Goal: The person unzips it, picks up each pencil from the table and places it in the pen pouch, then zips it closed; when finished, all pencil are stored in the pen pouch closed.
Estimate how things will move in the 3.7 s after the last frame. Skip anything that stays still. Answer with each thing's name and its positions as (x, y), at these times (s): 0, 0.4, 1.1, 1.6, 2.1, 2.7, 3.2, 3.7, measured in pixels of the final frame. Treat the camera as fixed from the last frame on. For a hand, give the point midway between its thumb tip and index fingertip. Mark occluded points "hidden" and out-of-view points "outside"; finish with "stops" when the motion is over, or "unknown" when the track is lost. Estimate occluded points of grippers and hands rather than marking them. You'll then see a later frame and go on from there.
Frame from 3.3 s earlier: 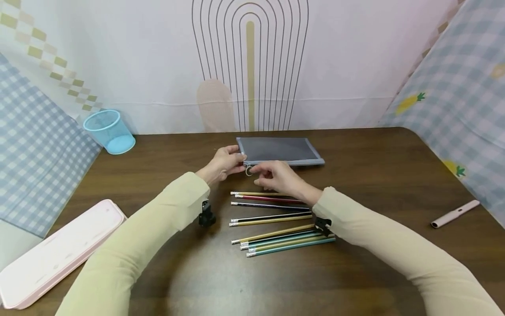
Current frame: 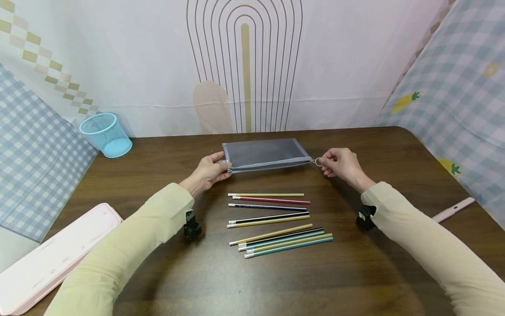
gray mesh zipper pouch: (266, 154) (266, 155) (267, 155) (270, 156) (273, 157) (277, 152) (274, 151) (278, 148)
left hand: (230, 158) (231, 157) (233, 155) (233, 155) (233, 158) (259, 170) (273, 162) (283, 158)
right hand: (322, 161) (323, 166) (314, 156) (310, 154) (311, 156) (314, 155) (311, 158) (291, 156)

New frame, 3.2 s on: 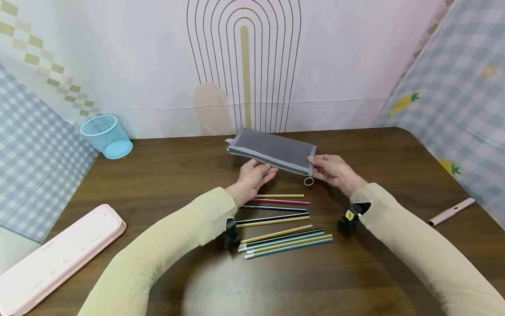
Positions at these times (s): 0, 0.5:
left hand: (272, 163) (283, 159)
right hand: (311, 159) (290, 157)

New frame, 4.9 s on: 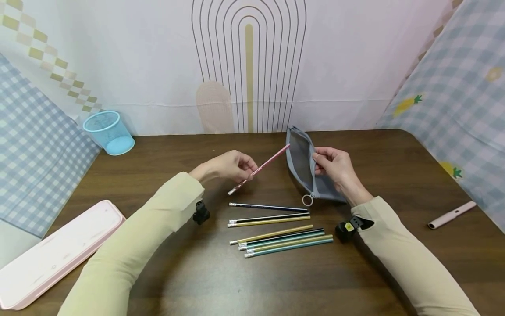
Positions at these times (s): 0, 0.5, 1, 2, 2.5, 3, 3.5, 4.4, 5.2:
red pencil: (260, 169) (289, 163) (297, 159) hidden hidden hidden hidden hidden hidden
dark blue pencil: (269, 207) (269, 207) (269, 207) (267, 206) (259, 182) (288, 164) hidden hidden hidden
black and white pencil: (270, 218) (270, 218) (270, 218) (270, 218) (270, 218) (270, 218) (270, 218) (269, 219) (259, 196)
left hand: (255, 178) (291, 165) (300, 164) (264, 205) (259, 185) (290, 163) (294, 161) (269, 220) (261, 197)

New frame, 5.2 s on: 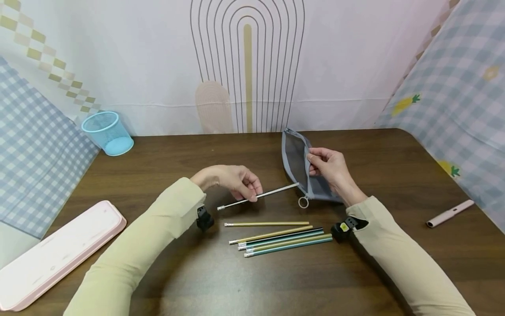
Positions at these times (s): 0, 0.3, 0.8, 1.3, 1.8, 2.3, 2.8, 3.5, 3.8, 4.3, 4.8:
black and white pencil: (259, 196) (271, 169) (292, 164) hidden hidden hidden hidden hidden hidden hidden hidden
yellow pencil: (267, 224) (267, 224) (267, 224) (267, 224) (267, 224) (266, 222) (260, 215) (283, 166) (292, 163) hidden hidden
left hand: (260, 197) (275, 166) (294, 159) (295, 172) (269, 220) (264, 221) (257, 215) (285, 163) (293, 158) (295, 160) (280, 228)

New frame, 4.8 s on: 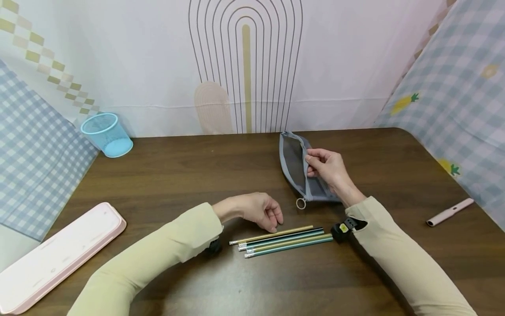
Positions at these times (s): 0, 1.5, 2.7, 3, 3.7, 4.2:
yellow pencil: (271, 235) (286, 166) hidden hidden hidden hidden
black pencil: (281, 237) (281, 237) (281, 237) (281, 237) (260, 224) (264, 188)
left hand: (279, 228) (289, 160) (288, 224) (286, 233) (264, 222) (270, 183)

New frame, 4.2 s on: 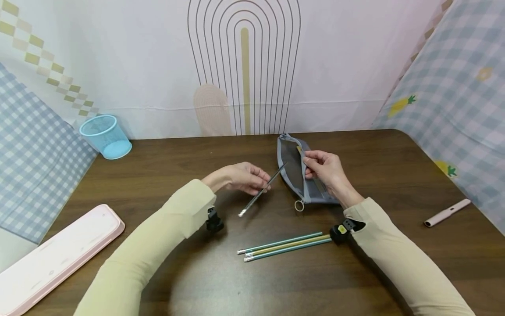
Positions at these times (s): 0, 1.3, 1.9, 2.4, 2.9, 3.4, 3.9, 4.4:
teal pencil: (280, 243) (280, 243) (280, 243) (276, 240) (259, 231) (262, 187) (290, 173) (293, 173)
left hand: (269, 184) (296, 168) (285, 236) (281, 237) (263, 229) (268, 183) (292, 168) (293, 166)

